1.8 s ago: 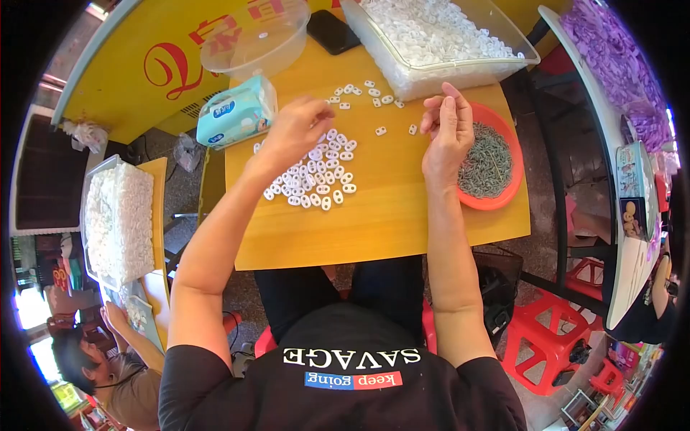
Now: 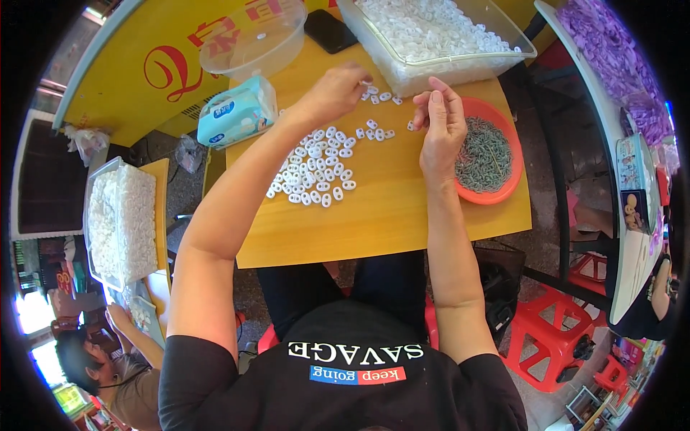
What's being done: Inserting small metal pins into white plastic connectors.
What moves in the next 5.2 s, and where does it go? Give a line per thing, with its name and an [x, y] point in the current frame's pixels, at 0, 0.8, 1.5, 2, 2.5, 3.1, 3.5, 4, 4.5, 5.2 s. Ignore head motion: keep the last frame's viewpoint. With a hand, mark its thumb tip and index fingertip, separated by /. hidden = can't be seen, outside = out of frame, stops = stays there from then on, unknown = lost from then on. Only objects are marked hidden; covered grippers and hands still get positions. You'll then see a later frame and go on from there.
left hand: [365, 92]/[372, 85] [377, 118]/[396, 105] [342, 88]/[350, 84] [366, 119]/[378, 117] [355, 158]/[364, 152] [365, 212]/[377, 209] [372, 224]/[385, 221] stops

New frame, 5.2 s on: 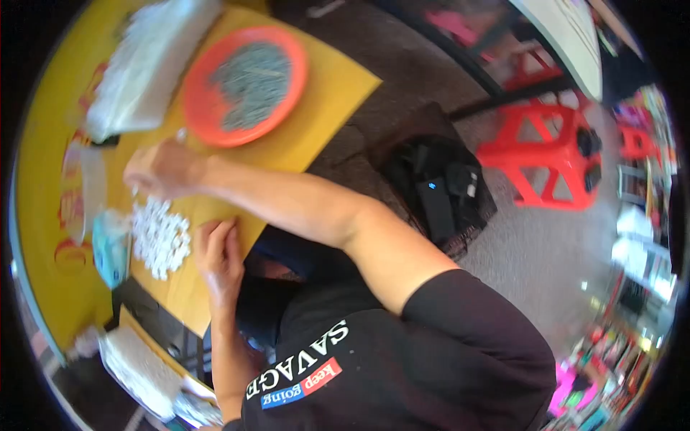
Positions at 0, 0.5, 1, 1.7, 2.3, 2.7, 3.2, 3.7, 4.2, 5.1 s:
small white plastic connector: hidden hidden hidden [173, 185] [194, 223] [200, 217] stops
left hand: [231, 229]/[232, 221] [228, 223]/[226, 216] [227, 219]/[226, 211] [189, 218]/[194, 210] [198, 223]/[203, 216] stops
right hand: [137, 184]/[140, 180] [147, 173]/[144, 170] [168, 170]/[165, 167] [168, 180]/[171, 178] [194, 219]/[189, 214] [221, 85]/[222, 79] [225, 89]/[229, 83] [220, 68]/[226, 62] [223, 88]/[227, 81] [224, 71]/[220, 69]

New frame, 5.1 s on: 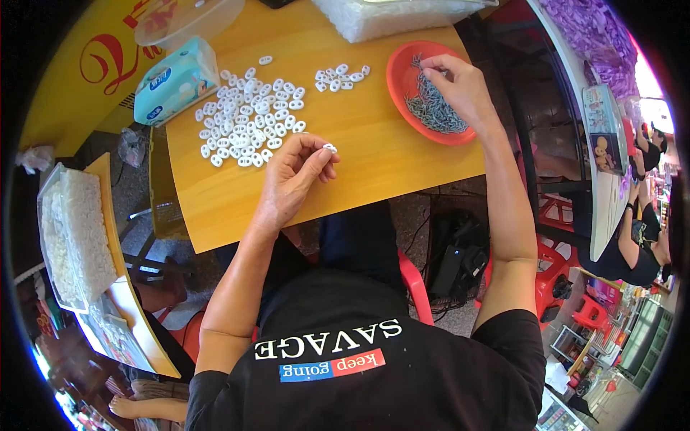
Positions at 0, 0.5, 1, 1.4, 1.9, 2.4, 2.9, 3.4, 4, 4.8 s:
white oval plastic connector: hidden hidden hidden hidden [345, 86] [345, 86] [345, 86] [345, 86] [345, 86] [331, 101]
small metal pin: hidden hidden hidden hidden [347, 139] [337, 137] [333, 139] [334, 135] [329, 138] [332, 133]
right hand: [431, 71]/[425, 64] [415, 88]/[414, 84] [412, 86]/[416, 83] [422, 79]/[424, 76] [356, 132]/[351, 127] [342, 132]/[338, 136] [334, 136]/[342, 140] [338, 131]/[344, 134] [331, 139]/[337, 137] [341, 100]/[342, 95]

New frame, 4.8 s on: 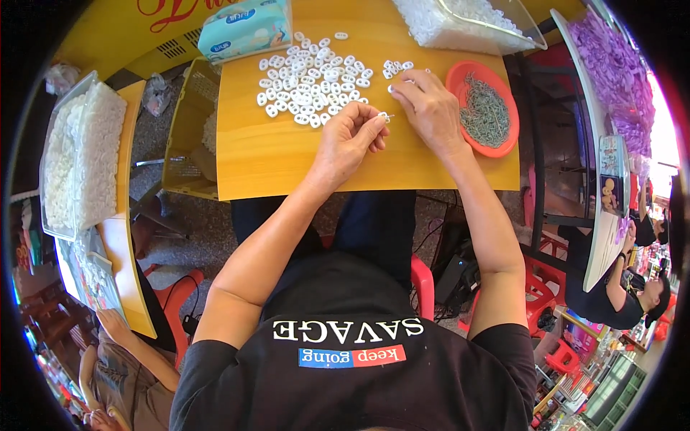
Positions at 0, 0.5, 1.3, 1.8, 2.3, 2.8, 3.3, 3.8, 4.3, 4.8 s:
small white plastic connector: [384, 117] [383, 117] [382, 116] [382, 117] [381, 115] [379, 112] [379, 114] [385, 109] [351, 110] [190, 102]
white oval plastic connector: [391, 89] [390, 93] [388, 100] [399, 103] [396, 105] [391, 106] [385, 111] [388, 105] [351, 110] [190, 102]
left hand: [382, 118]/[382, 120] [381, 117]/[380, 120] [381, 117]/[380, 117] [381, 118]/[381, 118] [380, 116]/[379, 117] [378, 114]/[378, 113] [377, 114]/[375, 118] [379, 110]/[380, 107] [354, 112]/[370, 114] [196, 101]/[195, 93]
right hand: [401, 91]/[404, 87] [400, 102]/[394, 91] [397, 105]/[393, 96] [408, 109]/[401, 96] [407, 113]/[403, 100] [399, 115]/[398, 102] [390, 120]/[390, 106] [400, 111]/[400, 88] [367, 115]/[368, 89] [430, 70]/[429, 63]

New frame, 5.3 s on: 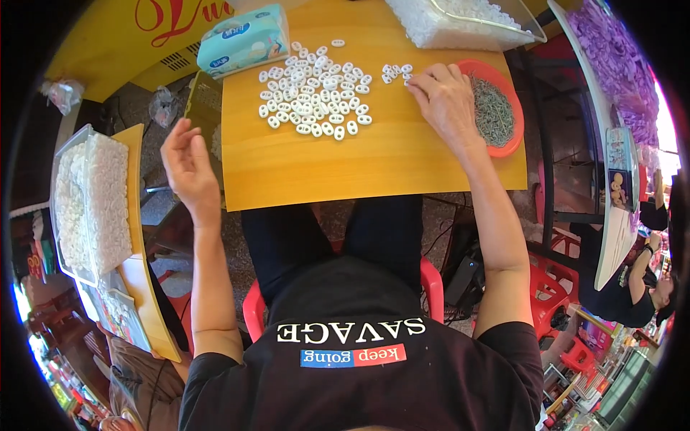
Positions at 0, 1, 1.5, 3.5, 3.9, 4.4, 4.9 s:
small white plastic connector: [408, 83] [401, 121] [397, 120] [391, 104] stops
left hand: [199, 138]/[185, 122] [392, 133]/[395, 117] [391, 123]/[391, 119] [391, 108]/[390, 109] stops
right hand: [415, 87]/[417, 82] [405, 116]/[398, 107] [475, 94]/[477, 90] [407, 104]/[400, 107] [404, 102]/[398, 106] stops

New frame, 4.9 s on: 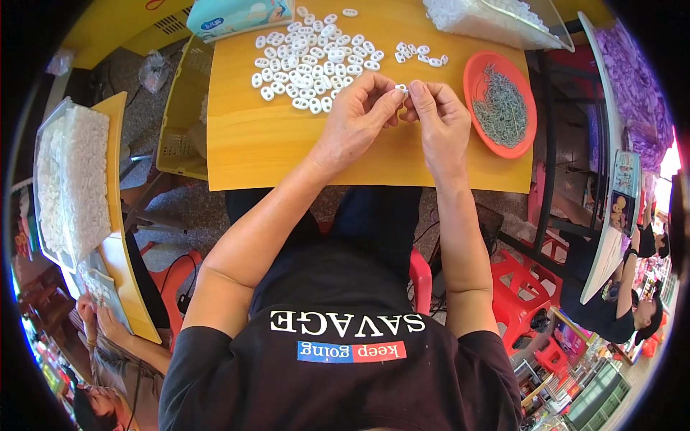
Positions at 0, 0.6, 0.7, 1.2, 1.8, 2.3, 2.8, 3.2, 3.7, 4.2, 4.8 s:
white oval plastic connector: [434, 62] [434, 62] [434, 62] [434, 62] [434, 62] [434, 62] [432, 61] [427, 65] [415, 89] [411, 85] [417, 84]
right hand: [416, 84]/[409, 91] [411, 88]/[421, 99] [410, 89]/[421, 100] [409, 90]/[416, 98] [413, 93]/[418, 94] [408, 90]/[411, 90] [447, 61]/[443, 55] [436, 68]/[440, 62] [418, 94]/[413, 80] [414, 91]/[412, 75] [421, 89]/[420, 70]

